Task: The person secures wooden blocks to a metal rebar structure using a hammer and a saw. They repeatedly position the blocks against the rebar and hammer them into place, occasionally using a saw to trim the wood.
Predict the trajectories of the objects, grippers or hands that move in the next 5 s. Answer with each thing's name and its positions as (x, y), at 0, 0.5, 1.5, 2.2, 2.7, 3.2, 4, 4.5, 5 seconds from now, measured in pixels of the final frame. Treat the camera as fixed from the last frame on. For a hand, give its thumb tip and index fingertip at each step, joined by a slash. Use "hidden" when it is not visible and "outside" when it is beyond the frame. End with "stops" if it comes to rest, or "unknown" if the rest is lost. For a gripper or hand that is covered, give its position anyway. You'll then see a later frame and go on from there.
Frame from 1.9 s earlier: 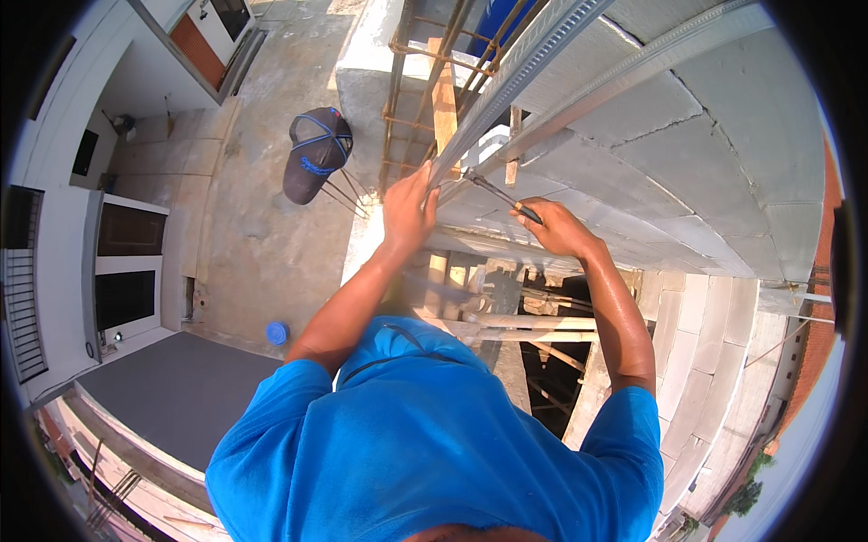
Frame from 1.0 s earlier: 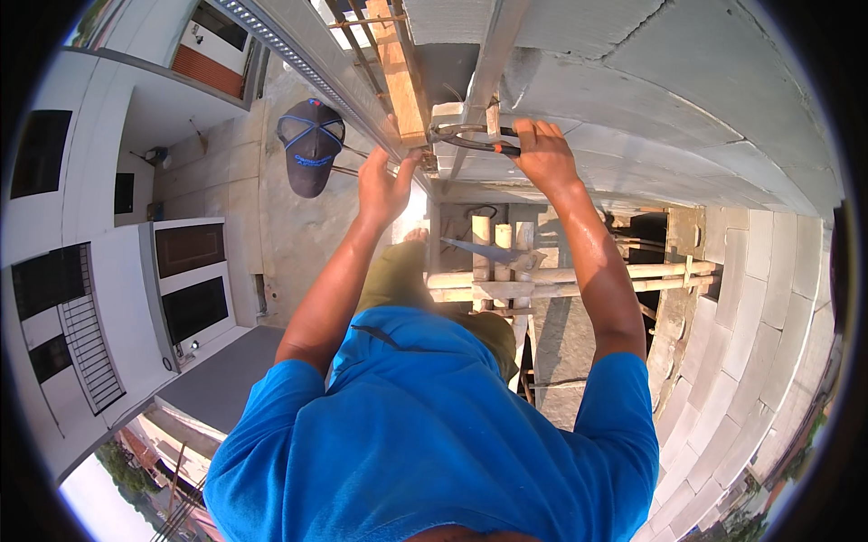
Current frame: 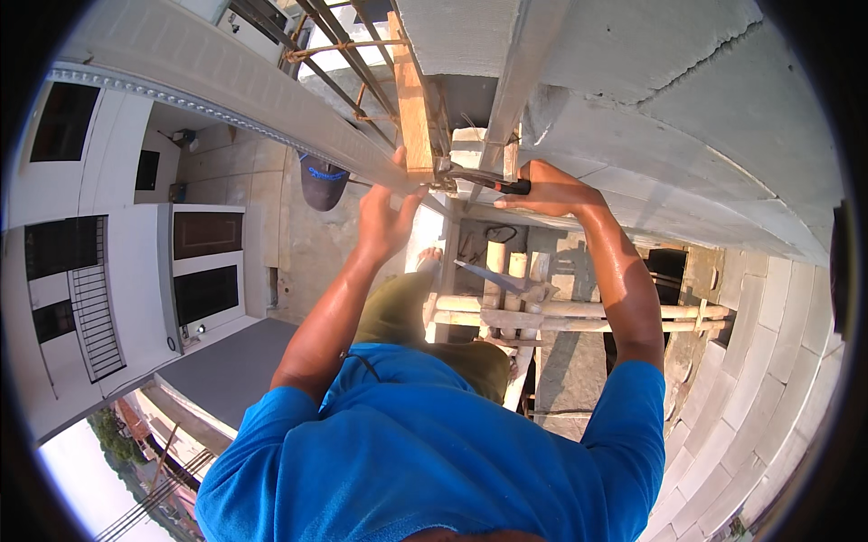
metal pincers with black and orange handles: (481, 179) (486, 177) (492, 182) (540, 334) (571, 418) (569, 439) (505, 318) stops
left hand: (419, 190)/(409, 160) (419, 191)/(408, 160) (417, 188)/(410, 164) (394, 235)/(378, 203) (353, 394)/(342, 379) (414, 417)/(402, 401) (422, 408)/(412, 397) (431, 317)/(414, 304) (446, 232)/(420, 218)
right hand: (500, 208)/(516, 198) (518, 211)/(545, 204) (510, 206)/(520, 202) (535, 344)/(538, 353) (569, 429)/(566, 437) (572, 447)/(572, 448) (513, 327)/(516, 316) (497, 351)/(496, 343) (488, 378)/(489, 375)

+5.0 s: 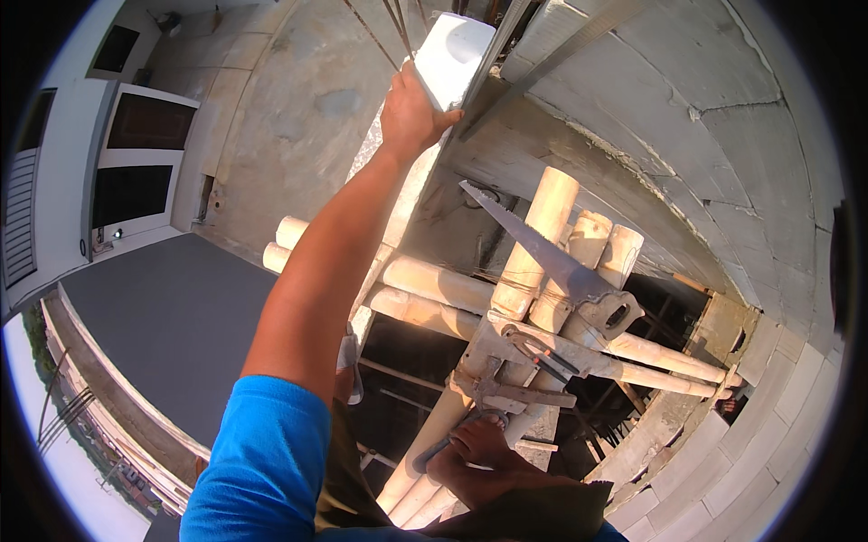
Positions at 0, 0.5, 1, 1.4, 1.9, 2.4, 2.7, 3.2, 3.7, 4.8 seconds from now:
left hand: (460, 116)/(411, 67) (462, 110)/(418, 68) (459, 108)/(417, 72) (461, 109)/(415, 70) (455, 107)/(415, 63) (449, 105)/(405, 61) (457, 107)/(411, 62) (463, 107)/(416, 67) (463, 106)/(419, 66) (423, 80)/(389, 35)
right hand: (455, 441)/(457, 434) (463, 448)/(465, 448) (462, 440)/(459, 436) (465, 445)/(462, 442) (461, 439)/(456, 433) (462, 443)/(457, 434) (466, 444)/(460, 437) (468, 439)/(463, 430) (467, 437)/(465, 432) (459, 423)/(463, 416)

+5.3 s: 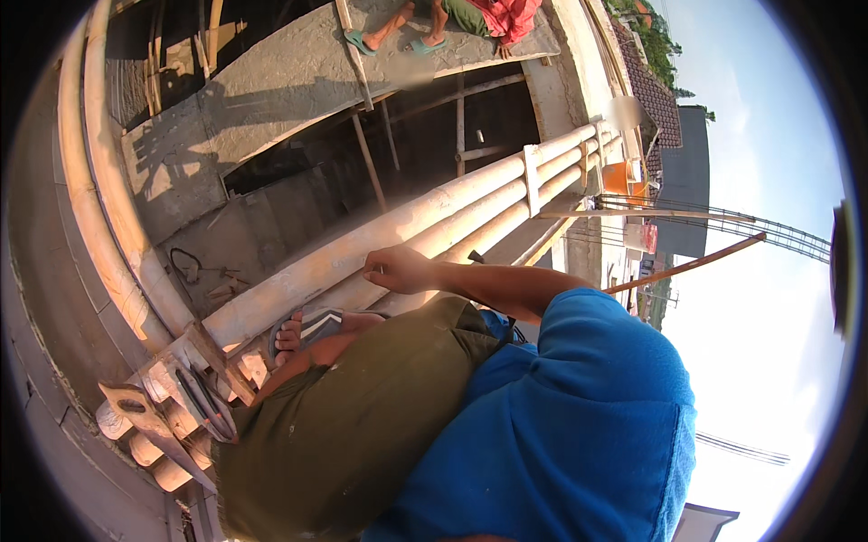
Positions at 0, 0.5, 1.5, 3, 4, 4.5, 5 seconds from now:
left hand: (196, 480)/(190, 496) (165, 426)/(152, 439) (277, 492)/(271, 483) outside outside/(328, 535) outside outside/(267, 531)
right hand: (370, 278)/(371, 273) (373, 251)/(371, 238) (198, 287)/(186, 280) unknown

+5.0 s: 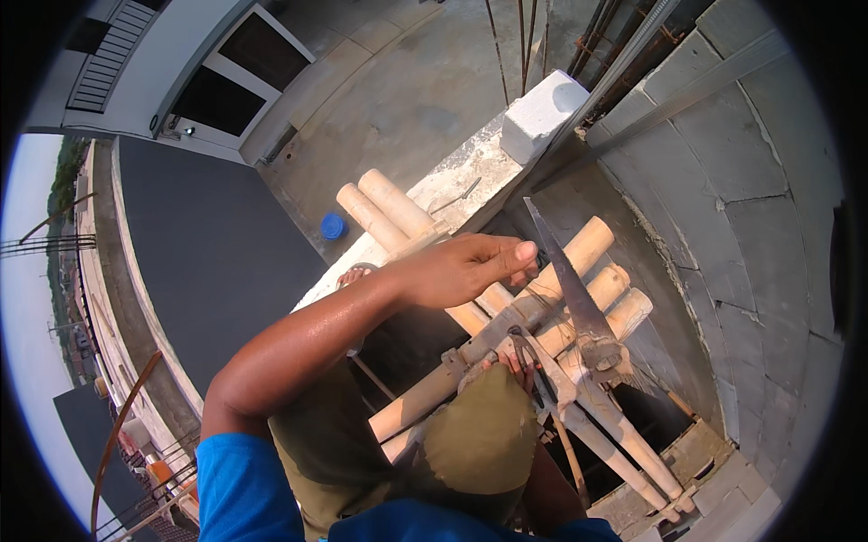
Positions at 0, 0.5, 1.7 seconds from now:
left hand: (508, 253)/(505, 267) (419, 275)/(408, 229) (351, 291)/(366, 266)

